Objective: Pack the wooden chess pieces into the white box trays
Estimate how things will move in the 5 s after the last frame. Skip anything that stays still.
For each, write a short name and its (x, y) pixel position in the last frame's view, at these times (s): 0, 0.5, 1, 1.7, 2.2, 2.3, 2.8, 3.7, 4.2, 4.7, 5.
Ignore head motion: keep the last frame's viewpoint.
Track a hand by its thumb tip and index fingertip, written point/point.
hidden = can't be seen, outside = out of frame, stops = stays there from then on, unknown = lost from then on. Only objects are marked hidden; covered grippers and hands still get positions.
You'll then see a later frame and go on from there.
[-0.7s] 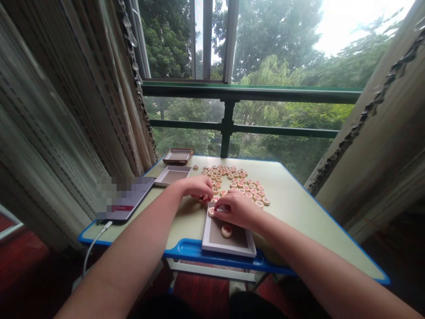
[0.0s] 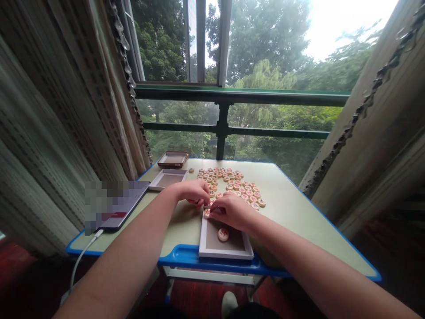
round wooden chess piece with red 相 character: hidden hidden hidden hidden hidden hidden hidden (231, 188) (219, 214) (220, 217) (221, 217)
left hand: (208, 204)/(206, 206) (207, 203)/(206, 207) (211, 202)/(209, 203) (201, 177)/(207, 174) (197, 180)/(207, 175) (195, 178)/(205, 174) (193, 174)/(202, 172) (195, 175)/(201, 174) stops
right hand: (209, 215)/(211, 213) (213, 208)/(214, 207) (227, 190)/(222, 187) (240, 183)/(238, 185) (244, 184)/(237, 184) (244, 184)/(237, 183) (242, 184)/(240, 184) (231, 189)/(228, 188) (219, 221)/(215, 219) (217, 216)/(217, 218) (224, 214)/(219, 214)

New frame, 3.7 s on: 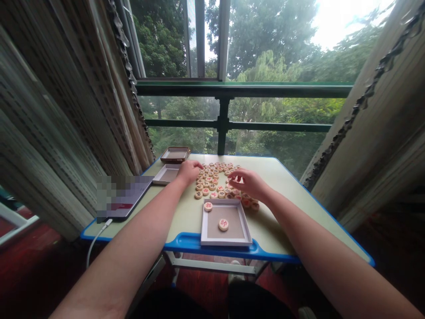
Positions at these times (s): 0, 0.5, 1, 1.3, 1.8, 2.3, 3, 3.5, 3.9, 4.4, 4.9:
round wooden chess piece with red 相 character: (231, 182) (219, 205) (220, 208) (222, 208) (220, 210) (215, 212) (209, 214) stops
left hand: (196, 169)/(203, 169) (197, 169)/(202, 170) (196, 167)/(201, 170) (196, 168)/(202, 171) (195, 170)/(202, 171) (196, 171)/(202, 173) (197, 170)/(203, 172) (197, 170)/(203, 173) (199, 170)/(204, 173) (198, 171)/(203, 174) (204, 174)/(207, 177)
right hand: (231, 182)/(228, 181) (219, 211)/(215, 210) (218, 206)/(217, 209) (224, 205)/(219, 205) (223, 210)/(221, 209) (220, 210)/(217, 207) (215, 214)/(215, 210) (215, 213)/(215, 209) (211, 215)/(215, 209) (222, 188)/(226, 194) (244, 176)/(241, 178)

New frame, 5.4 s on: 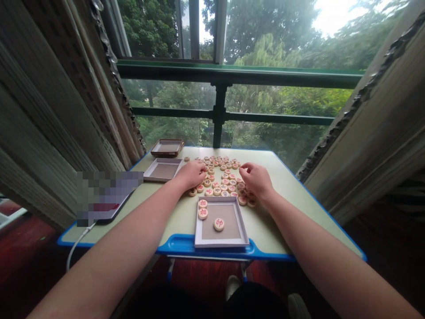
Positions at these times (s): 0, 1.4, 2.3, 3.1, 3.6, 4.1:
left hand: (204, 172)/(207, 173) (206, 171)/(206, 171) (203, 169)/(205, 171) (209, 171)/(210, 171) (211, 169)/(210, 173) (215, 176)/(218, 176)
right hand: (241, 168)/(238, 170) (253, 174)/(251, 175) (230, 182)/(227, 182) (224, 182)/(225, 182) (222, 184)/(218, 182) (223, 183)/(220, 180)

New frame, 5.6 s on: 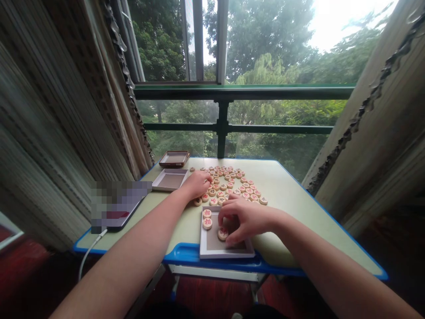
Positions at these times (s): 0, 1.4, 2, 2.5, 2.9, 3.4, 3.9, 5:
round wooden chess piece with red 帅 character: (223, 233) (207, 212) stops
left hand: (207, 181)/(212, 183) (209, 180)/(212, 184) (209, 179)/(213, 182) (210, 177)/(214, 180) (209, 178)/(213, 182) (209, 180)/(213, 182) (211, 184)/(214, 185) (206, 188)/(217, 176)
right hand: (228, 243)/(223, 229) (211, 212)/(210, 212) (210, 213)/(210, 211) (211, 207)/(212, 205) (209, 214)/(209, 208) (217, 199)/(217, 197) (241, 183)/(239, 185) (251, 184)/(248, 184)

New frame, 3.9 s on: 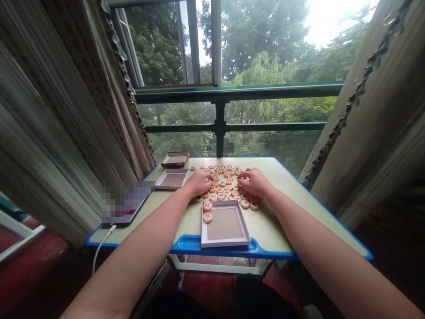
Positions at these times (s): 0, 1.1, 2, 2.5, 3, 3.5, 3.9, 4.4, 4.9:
left hand: (210, 181)/(213, 183) (206, 185)/(216, 174) (213, 183)/(220, 183) (214, 181)/(218, 183) (218, 185)/(219, 184) (217, 186)/(218, 184) (211, 180)/(216, 176) (198, 179)/(207, 176) (199, 179)/(206, 175)
right hand: (239, 180)/(237, 181) (249, 180)/(246, 180) (240, 181)/(238, 183) (239, 186)/(236, 187) (239, 186)/(235, 185) (239, 187)/(233, 186) (235, 188)/(228, 186) (234, 190)/(226, 191) (232, 192)/(223, 195)

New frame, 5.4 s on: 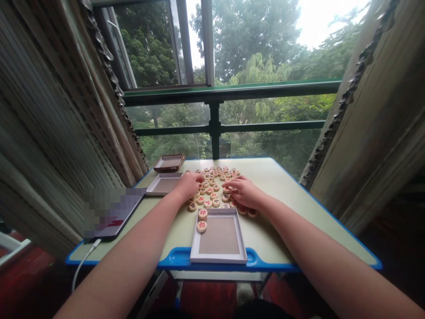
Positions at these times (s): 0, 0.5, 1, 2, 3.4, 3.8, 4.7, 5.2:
left hand: (195, 183)/(204, 181) (212, 189)/(214, 189) (203, 187)/(212, 185) (209, 190)/(215, 187) (210, 185)/(213, 185) (213, 191)/(217, 192) (219, 191)/(223, 188) (217, 183)/(221, 183)
right hand: (231, 190)/(222, 188) (235, 188)/(226, 189) (231, 189)/(224, 191) (223, 207)/(222, 204) (243, 185)/(238, 185) (231, 188)/(232, 189) (242, 180)/(237, 180) (232, 188)/(232, 186)

